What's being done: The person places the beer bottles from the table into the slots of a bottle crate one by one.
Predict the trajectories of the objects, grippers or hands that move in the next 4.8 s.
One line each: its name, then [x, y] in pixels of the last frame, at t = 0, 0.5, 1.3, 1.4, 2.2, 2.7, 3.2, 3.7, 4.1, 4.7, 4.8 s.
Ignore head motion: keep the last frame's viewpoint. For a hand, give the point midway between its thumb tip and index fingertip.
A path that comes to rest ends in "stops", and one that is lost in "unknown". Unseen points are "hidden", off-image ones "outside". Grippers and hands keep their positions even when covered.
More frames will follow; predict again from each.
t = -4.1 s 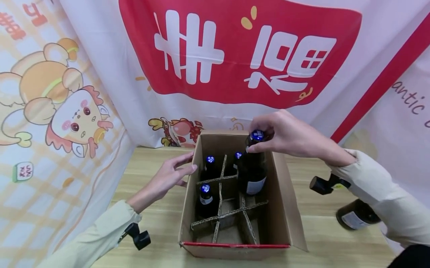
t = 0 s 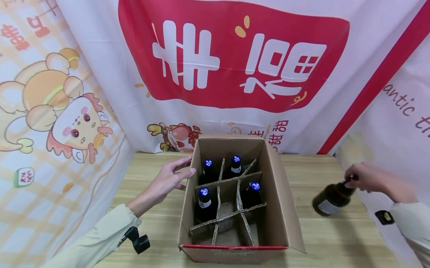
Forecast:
dark beer bottle with blue cap: [335, 197] [302, 175] [296, 168] [296, 168] [305, 161] [314, 145] [308, 136] [286, 143] [259, 164] [231, 200] [228, 205]
right hand: [342, 185] [304, 159] [297, 153] [298, 153] [315, 134] [331, 114] [331, 102] [307, 106] [273, 124] [228, 169] [225, 174]

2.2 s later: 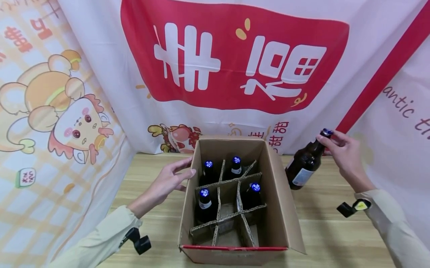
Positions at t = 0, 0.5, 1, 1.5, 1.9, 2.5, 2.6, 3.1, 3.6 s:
dark beer bottle with blue cap: [306, 162] [315, 147] [309, 138] [287, 145] [262, 166] [233, 202] [232, 207] [230, 220] hidden
right hand: [315, 135] [331, 115] [331, 103] [307, 108] [273, 125] [228, 170] [225, 174] [215, 197] unknown

